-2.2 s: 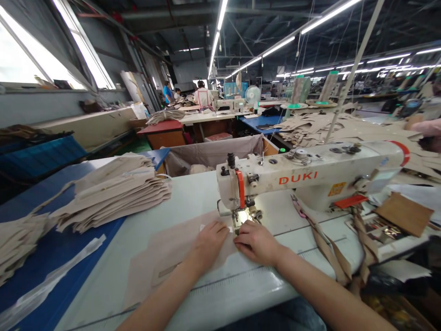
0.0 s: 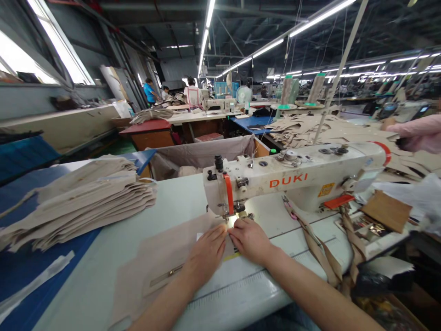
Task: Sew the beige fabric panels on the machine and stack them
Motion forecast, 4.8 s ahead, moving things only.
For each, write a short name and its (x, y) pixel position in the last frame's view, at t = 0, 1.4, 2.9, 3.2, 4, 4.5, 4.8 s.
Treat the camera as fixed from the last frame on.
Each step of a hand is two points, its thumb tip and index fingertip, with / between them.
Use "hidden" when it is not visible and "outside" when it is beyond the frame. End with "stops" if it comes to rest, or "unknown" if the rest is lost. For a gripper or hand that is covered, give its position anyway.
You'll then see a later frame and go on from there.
beige zippered panel: (172, 264) (175, 257) (56, 189) (64, 192) (72, 199) stops
left hand: (223, 241)/(230, 231) (223, 238)/(229, 228) (1, 205)/(24, 192) (84, 207)/(87, 196) unknown
right hand: (231, 236)/(231, 238) (232, 233)/(233, 237) (232, 243)/(227, 245) (233, 241)/(227, 244) (233, 250)/(229, 244) (232, 249)/(230, 243) (231, 243)/(229, 244)

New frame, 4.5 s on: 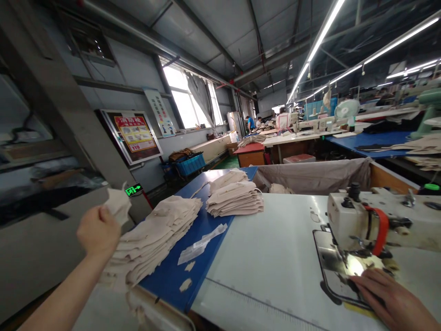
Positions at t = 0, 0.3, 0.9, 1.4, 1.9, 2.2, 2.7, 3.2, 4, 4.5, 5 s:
beige zippered panel: (117, 210) (196, 204) (281, 271) (278, 265) (288, 274) (288, 274) (288, 274) (288, 274) (288, 274) (281, 269) (282, 267)
small white label: hidden hidden hidden hidden hidden hidden hidden (200, 252) (224, 245) hidden hidden
left hand: (111, 208)/(117, 210) (209, 214)/(213, 207) (309, 271)/(308, 255) (320, 281)/(319, 260) (214, 235)/(215, 230) (196, 255)/(195, 249) (195, 256)/(197, 257) (200, 256)/(203, 255) (222, 249)/(223, 250) (324, 265)/(329, 277) (328, 270)/(332, 276)
right hand: (359, 289)/(350, 280) (357, 281)/(349, 280) (353, 275)/(351, 280) (347, 295)/(345, 297) (352, 297)/(345, 298) (352, 297)/(342, 294) (354, 301)/(344, 295) (353, 299)/(345, 295) (351, 294)/(343, 296) (347, 289)/(346, 294) (349, 287)/(340, 283)

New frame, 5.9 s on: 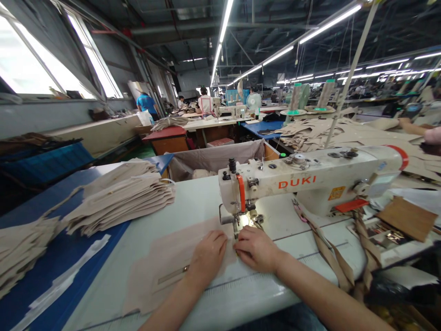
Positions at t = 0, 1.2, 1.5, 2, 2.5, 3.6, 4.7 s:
beige zippered panel: (179, 265) (180, 261) (181, 261) (181, 261) (183, 260) (191, 248) (190, 249)
small white label: hidden (204, 240) (204, 240) (204, 240) (206, 240) (213, 229) (213, 229)
left hand: (223, 239)/(228, 242) (225, 243)/(233, 244) (225, 244)/(233, 244) (226, 243)/(233, 243) (228, 251)/(236, 239) (235, 238)/(239, 227) (235, 238)/(240, 227)
right hand: (238, 251)/(236, 254) (237, 250)/(237, 254) (237, 250)/(237, 254) (238, 244)/(237, 246) (238, 241)/(238, 245) (242, 230)/(243, 235) (243, 231)/(244, 235)

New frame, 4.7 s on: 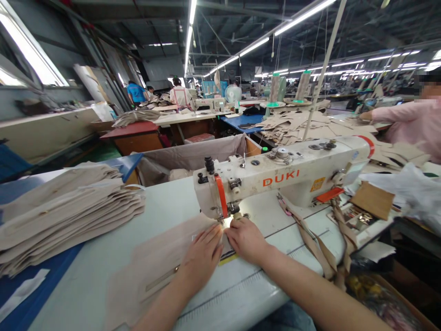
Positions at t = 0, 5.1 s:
left hand: (220, 245)/(224, 231) outside
right hand: (228, 235)/(229, 239) outside

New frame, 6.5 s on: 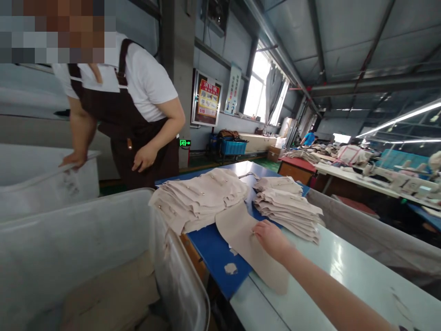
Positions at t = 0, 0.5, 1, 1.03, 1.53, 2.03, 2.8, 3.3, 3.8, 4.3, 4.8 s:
large plain beige panel: (252, 244) (250, 245) (255, 242) (255, 242) (256, 239) (255, 233) outside outside outside stops
small metal clasp: hidden hidden hidden hidden (294, 258) (335, 296) outside outside outside outside outside
right hand: (256, 234)/(253, 238) (251, 235)/(248, 239) (286, 237)/(285, 242) (290, 242)/(290, 247) (292, 255)/(292, 257) (278, 224)/(275, 224) outside outside outside outside outside

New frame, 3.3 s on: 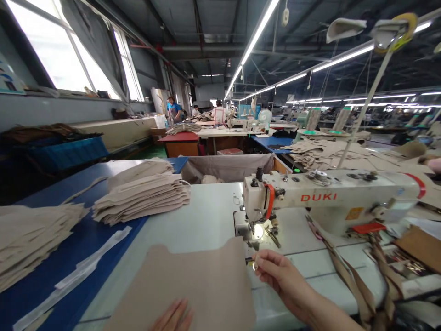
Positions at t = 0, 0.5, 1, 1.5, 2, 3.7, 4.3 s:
large plain beige panel: (175, 305) (186, 291) (186, 291) (186, 291) (186, 291) (196, 286) (196, 281)
small metal clasp: (255, 266) (248, 267) (249, 286) (244, 284) (240, 286) (244, 243) hidden
right hand: (255, 259)/(255, 260) (252, 265)/(250, 266) (257, 286)/(248, 290) (249, 286)/(248, 288) (248, 286)/(245, 293) (239, 246)/(244, 249) (253, 281)/(253, 283)

